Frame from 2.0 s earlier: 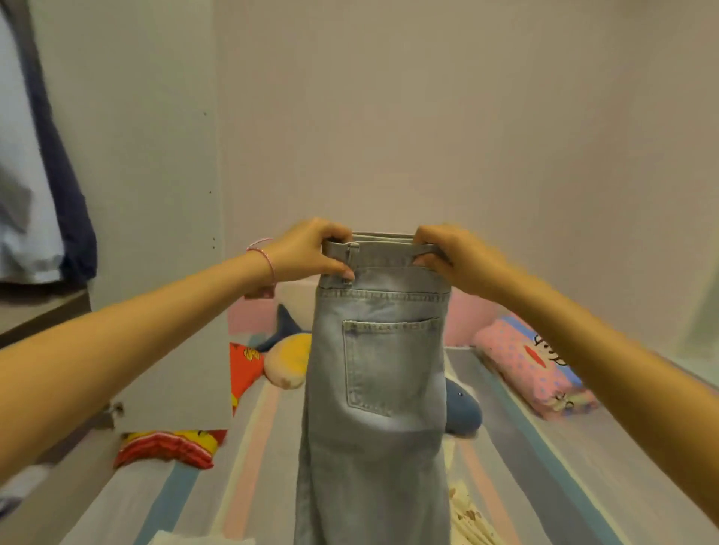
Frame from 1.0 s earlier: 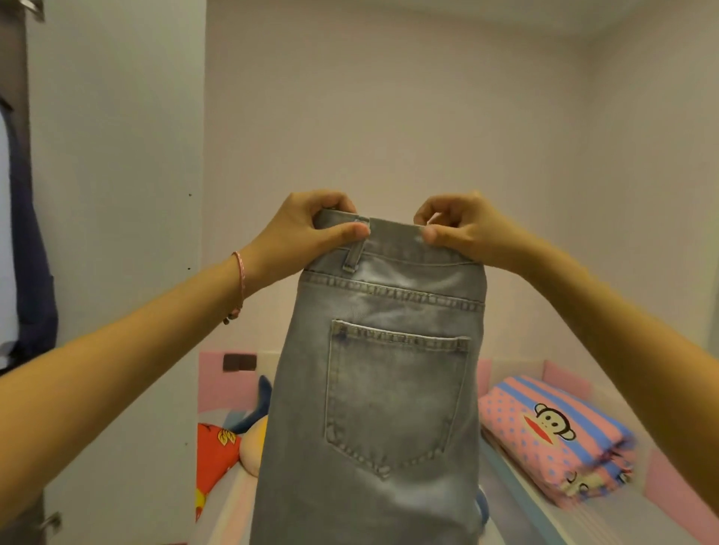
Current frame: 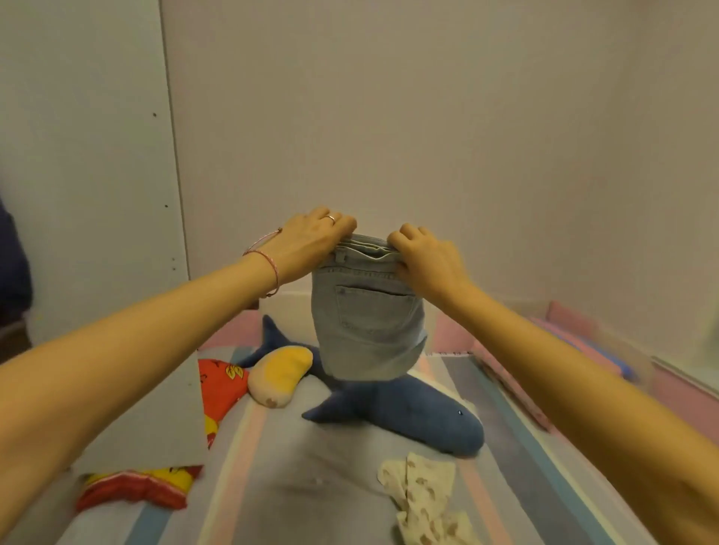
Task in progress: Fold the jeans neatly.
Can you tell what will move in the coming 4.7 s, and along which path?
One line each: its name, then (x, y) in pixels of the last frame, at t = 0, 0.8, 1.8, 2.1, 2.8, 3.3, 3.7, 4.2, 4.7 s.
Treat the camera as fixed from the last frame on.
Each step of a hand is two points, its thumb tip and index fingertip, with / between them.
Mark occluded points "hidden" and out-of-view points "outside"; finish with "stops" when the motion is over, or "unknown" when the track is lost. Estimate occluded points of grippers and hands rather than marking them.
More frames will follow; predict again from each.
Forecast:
light blue jeans: (368, 326) outside outside outside outside outside outside stops
left hand: (333, 241)/(345, 224) outside outside outside outside outside outside outside outside
right hand: (399, 254)/(395, 243) outside outside outside outside outside outside outside outside

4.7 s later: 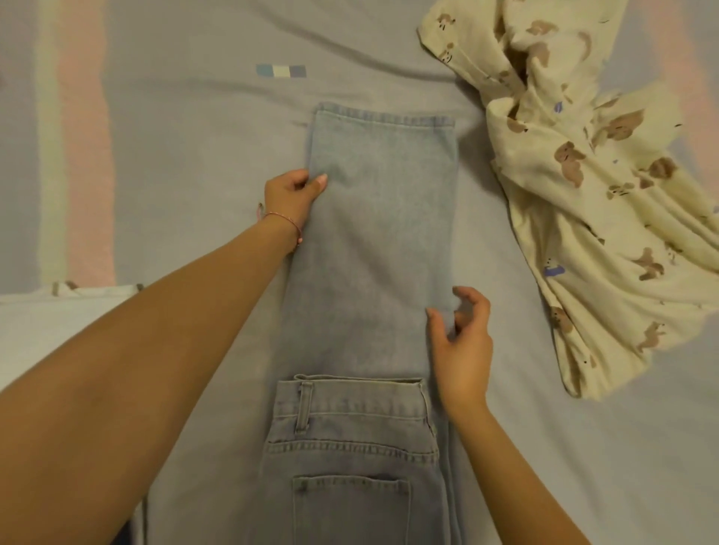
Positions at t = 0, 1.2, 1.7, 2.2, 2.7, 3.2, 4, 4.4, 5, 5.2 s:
light blue jeans: (362, 360) (362, 376) (359, 397) (360, 431) outside (388, 472) (388, 446) (390, 446) outside (63, 406)
left hand: (324, 179)/(324, 176) outside outside outside outside (313, 474)/(286, 440) (309, 438)/(282, 417) (322, 519)/(301, 486) outside outside
right hand: (437, 307)/(459, 288) outside outside outside outside (465, 449)/(485, 420) (467, 396)/(480, 371) (433, 520)/(445, 477) outside/(8, 485) (40, 458)/(84, 425)

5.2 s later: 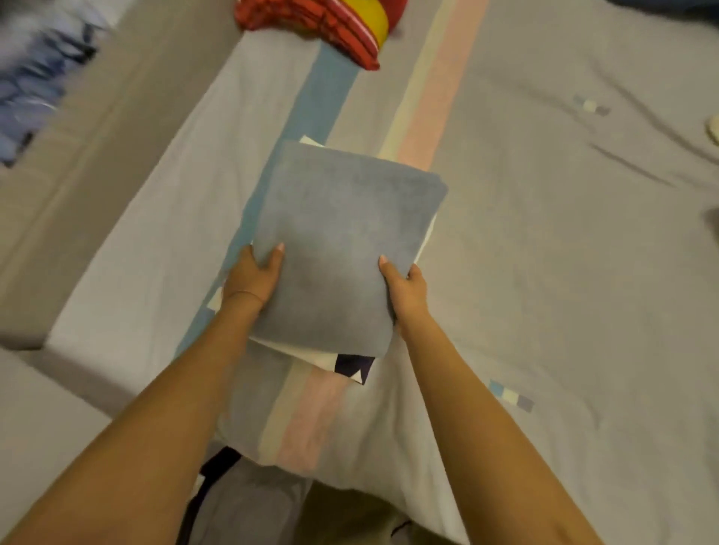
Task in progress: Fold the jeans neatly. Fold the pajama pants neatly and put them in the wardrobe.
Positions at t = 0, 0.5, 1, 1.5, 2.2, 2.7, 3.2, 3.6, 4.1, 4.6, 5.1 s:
light blue jeans: (339, 247) (332, 255) (321, 255) stops
cream bear-print pajama pants: (713, 129) (713, 129) (713, 129) (713, 129) outside outside outside outside hidden outside outside
left hand: (279, 244)/(255, 249) (255, 239)/(246, 259) (359, 329)/(319, 275) (577, 511)/(583, 397) outside/(704, 428) outside unknown
right hand: (378, 259)/(387, 259) (356, 307)/(371, 293) (415, 334)/(409, 326) outside outside outside unknown

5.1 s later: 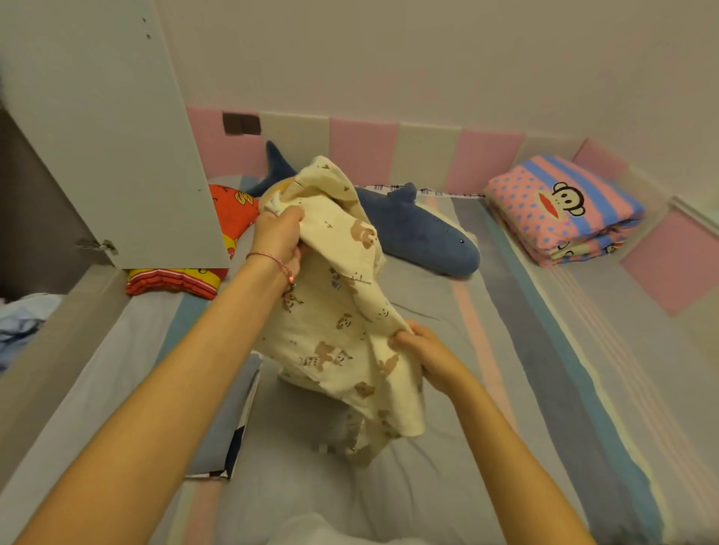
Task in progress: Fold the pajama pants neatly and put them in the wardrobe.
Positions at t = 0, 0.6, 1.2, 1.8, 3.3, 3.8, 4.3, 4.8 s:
cream bear-print pajama pants: (337, 309) (354, 349) (316, 339) (318, 365) (344, 397) (349, 377) (326, 352) (348, 338)
left hand: (302, 212)/(294, 200) (364, 315)/(357, 293) (287, 266)/(307, 275) (272, 293)/(264, 315) (373, 291)/(366, 271) (354, 236)/(357, 244) (283, 211)/(289, 209) (218, 216)/(230, 217)
right hand: (389, 345)/(377, 339) (371, 248)/(359, 252) (365, 310)/(356, 314) (415, 317)/(399, 310) (339, 261)/(331, 249) (427, 377)/(410, 395) (375, 381)/(388, 370) (475, 264)/(473, 262)

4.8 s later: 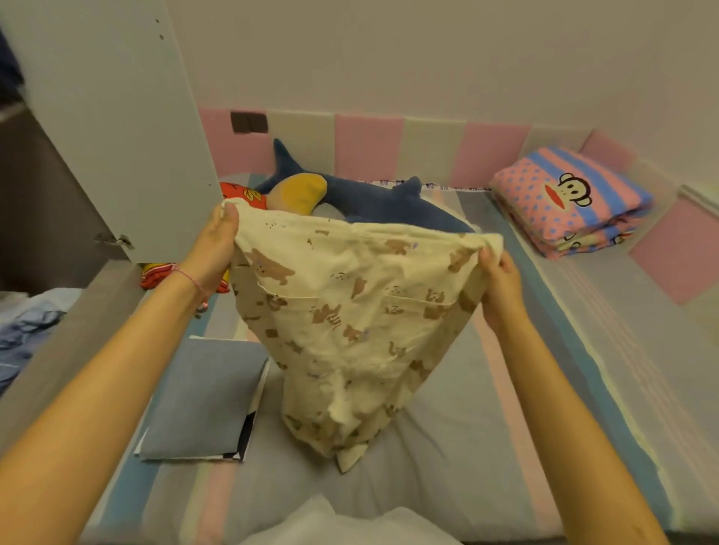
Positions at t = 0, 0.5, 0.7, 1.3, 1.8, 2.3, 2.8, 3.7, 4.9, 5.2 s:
cream bear-print pajama pants: (354, 320) (370, 315) (362, 356) (368, 317) (406, 87) (385, 244) (356, 362) (355, 379) (363, 368) (374, 364)
left hand: (231, 197)/(242, 201) (287, 252)/(289, 209) (280, 313)/(290, 279) (323, 237)/(315, 235) outside (312, 238)/(306, 240) (289, 440)/(306, 427) (267, 472)/(271, 464) (374, 319)/(383, 322) (393, 289)/(395, 294)
right hand: (475, 243)/(474, 243) (500, 253)/(492, 231) (445, 348)/(444, 319) (482, 255)/(485, 258) outside (485, 257)/(490, 257) (445, 449)/(442, 438) (448, 506)/(441, 491) (385, 314)/(380, 300) (384, 297)/(376, 274)

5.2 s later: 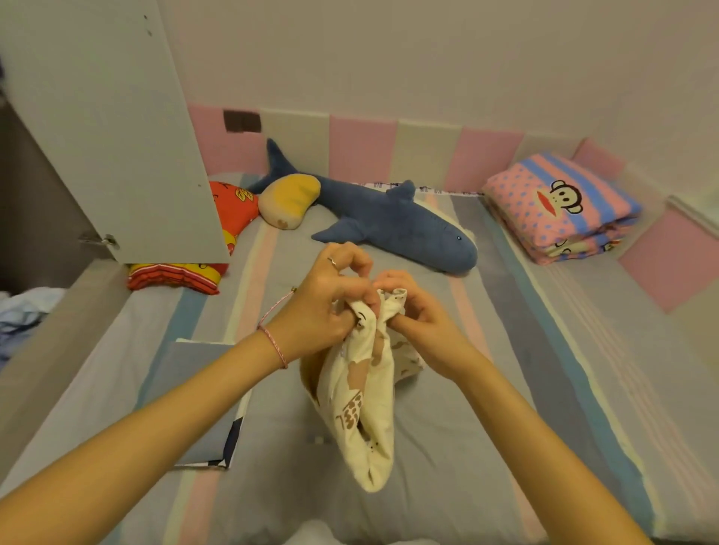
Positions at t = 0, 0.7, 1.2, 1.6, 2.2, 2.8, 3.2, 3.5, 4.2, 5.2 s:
cream bear-print pajama pants: (359, 382) (363, 371) (346, 234) (310, 131) (295, 140) (386, 168) (390, 175) (387, 141) (379, 82) (330, 399)
left hand: (380, 304)/(383, 309) (352, 296)/(352, 297) (319, 92)/(319, 92) outside outside outside/(261, 12) outside outside outside (260, 521)/(265, 515)
right hand: (372, 311)/(363, 288) (366, 280)/(372, 274) (409, 178)/(409, 130) (401, 51)/(382, 5) outside outside outside outside outside (373, 544)/(376, 536)

